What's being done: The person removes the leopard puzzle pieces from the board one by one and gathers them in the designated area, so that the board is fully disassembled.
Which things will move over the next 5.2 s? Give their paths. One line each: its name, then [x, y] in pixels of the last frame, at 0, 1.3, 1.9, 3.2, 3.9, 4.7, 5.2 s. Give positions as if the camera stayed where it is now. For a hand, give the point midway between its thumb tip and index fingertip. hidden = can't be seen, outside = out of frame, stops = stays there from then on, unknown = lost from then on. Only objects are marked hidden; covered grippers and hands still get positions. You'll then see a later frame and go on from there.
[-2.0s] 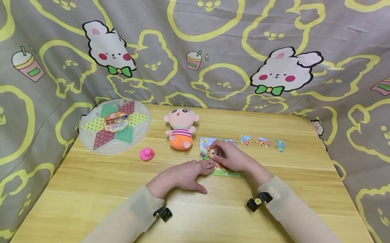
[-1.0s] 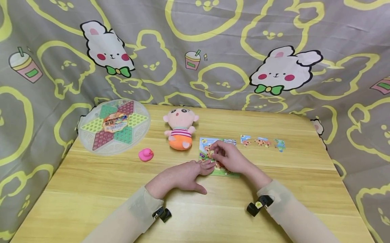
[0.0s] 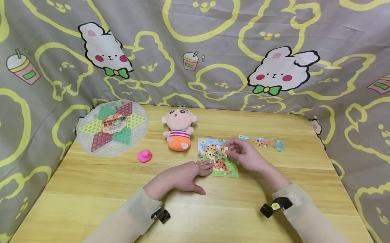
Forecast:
puzzle piece with leopard cheek and flowers: [221, 151] [245, 154] [245, 154] hidden hidden hidden hidden
puzzle piece with leopard nose: [218, 158] [218, 158] [218, 158] [218, 156] [217, 156] [219, 154] [224, 149]
right hand: [226, 151] [250, 153] [250, 154] [221, 157] [221, 156] [224, 152] [229, 148]

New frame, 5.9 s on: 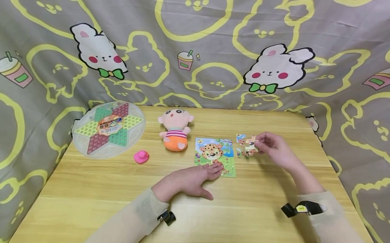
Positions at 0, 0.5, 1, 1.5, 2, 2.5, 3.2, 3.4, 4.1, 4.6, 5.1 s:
puzzle piece with leopard nose: [252, 144] [263, 153] stops
right hand: [256, 143] [267, 149] [264, 152] [264, 151] [264, 153] [263, 151] [229, 156] [228, 156] [229, 157] [230, 158] [233, 156]

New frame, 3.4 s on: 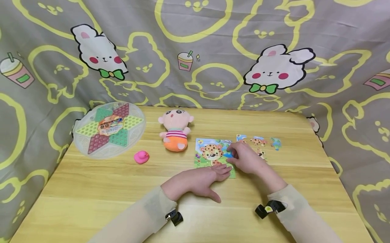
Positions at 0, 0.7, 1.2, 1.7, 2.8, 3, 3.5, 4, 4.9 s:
puzzle piece with blue pond and grass: [228, 155] [228, 155] [228, 156] [228, 156] [265, 155] [274, 154] [279, 158] [276, 157] hidden
right hand: [228, 156] [229, 157] [230, 158] [233, 157] [272, 152] [279, 152] [286, 156] [284, 155] [267, 152]

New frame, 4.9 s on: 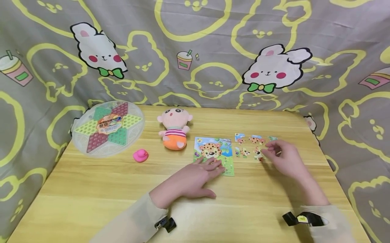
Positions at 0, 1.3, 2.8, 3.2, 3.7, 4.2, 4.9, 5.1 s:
green grass corner puzzle piece: hidden [201, 167] [201, 165] [202, 164] [216, 161] [242, 163] [244, 167] [244, 167]
right hand: [265, 150] [207, 159] [201, 161] [201, 158] [218, 155] [244, 158] [243, 162] [244, 163]

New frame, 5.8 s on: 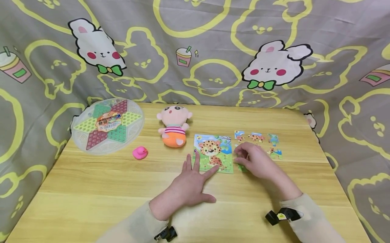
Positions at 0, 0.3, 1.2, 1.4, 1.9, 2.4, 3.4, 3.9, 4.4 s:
puzzle piece with leopard legs: [214, 164] [214, 164] [212, 162] [212, 162] [210, 162] [216, 158] [257, 159] [263, 166] [262, 165]
right hand: [235, 157] [225, 156] [210, 161] [210, 162] [210, 162] [216, 156] [258, 158] [263, 165] [262, 164]

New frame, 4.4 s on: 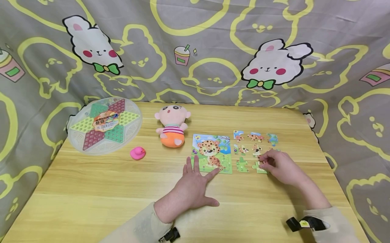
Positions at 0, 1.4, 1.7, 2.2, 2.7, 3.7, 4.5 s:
corner puzzle piece with leopard tail: [226, 166] [226, 166] [225, 165] [224, 164] [235, 161] [280, 166] [281, 169]
right hand: [261, 164] [224, 161] [223, 161] [223, 162] [236, 157] [283, 162] [281, 167]

